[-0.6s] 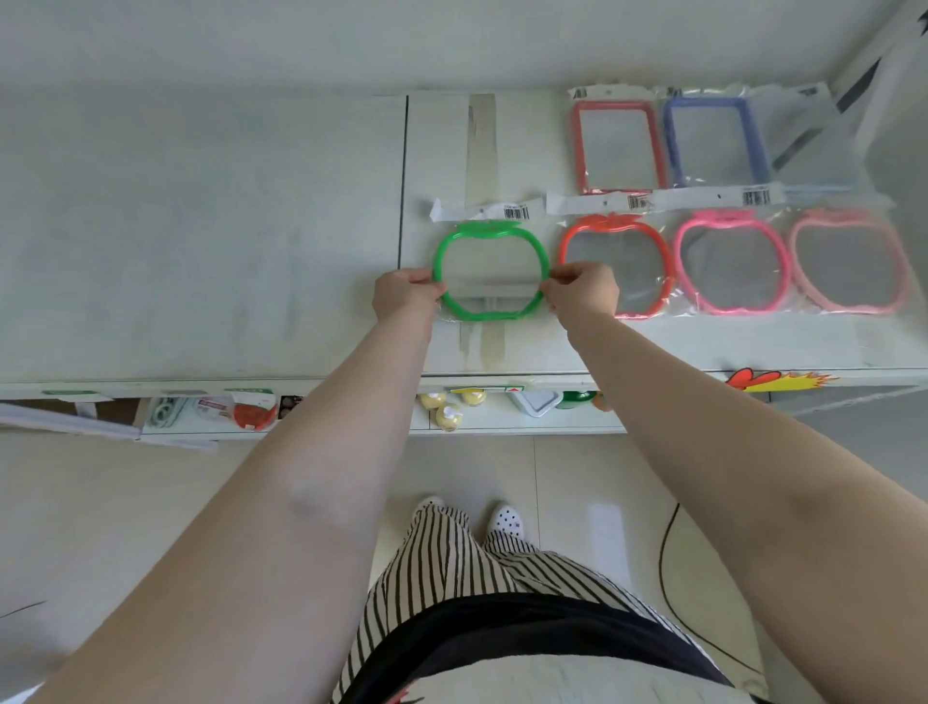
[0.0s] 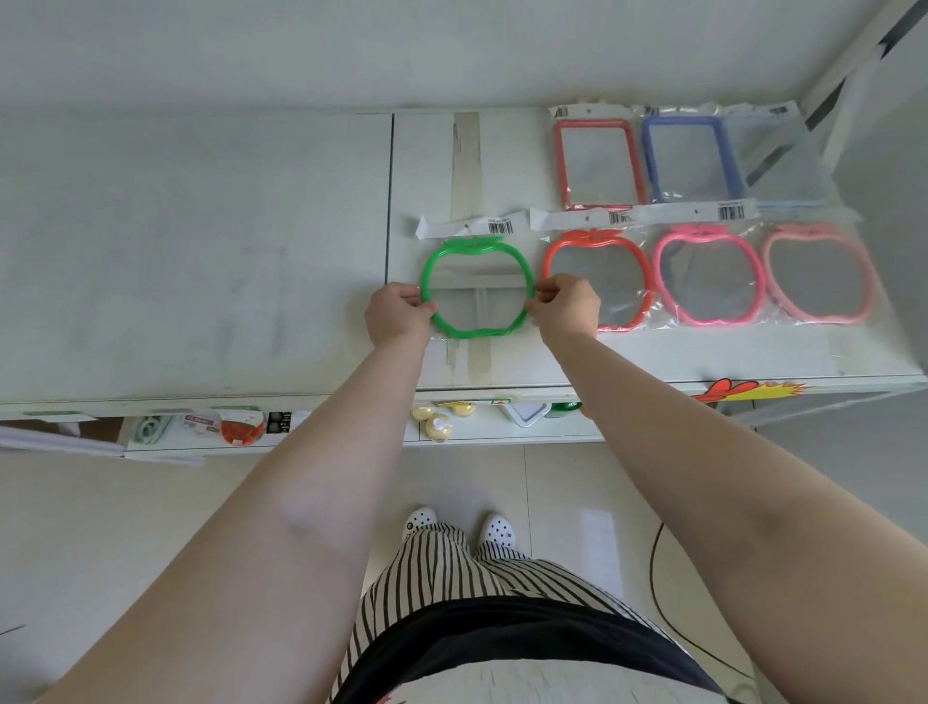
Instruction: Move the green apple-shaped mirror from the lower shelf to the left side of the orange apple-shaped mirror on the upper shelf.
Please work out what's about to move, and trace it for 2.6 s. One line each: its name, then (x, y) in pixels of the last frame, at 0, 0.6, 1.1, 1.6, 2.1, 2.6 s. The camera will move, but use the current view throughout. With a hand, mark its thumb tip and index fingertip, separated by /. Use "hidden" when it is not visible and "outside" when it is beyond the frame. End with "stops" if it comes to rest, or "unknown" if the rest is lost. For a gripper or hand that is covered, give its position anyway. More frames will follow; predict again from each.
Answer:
left hand: (433, 305)/(419, 293) (434, 310)/(419, 291) (473, 321)/(434, 279) (494, 335)/(441, 262) (490, 297)/(439, 250) (511, 304)/(488, 258)
right hand: (529, 304)/(537, 291) (528, 304)/(536, 290) (525, 306)/(551, 284) (531, 294)/(567, 259) (552, 283)/(586, 253) (567, 293)/(600, 263)

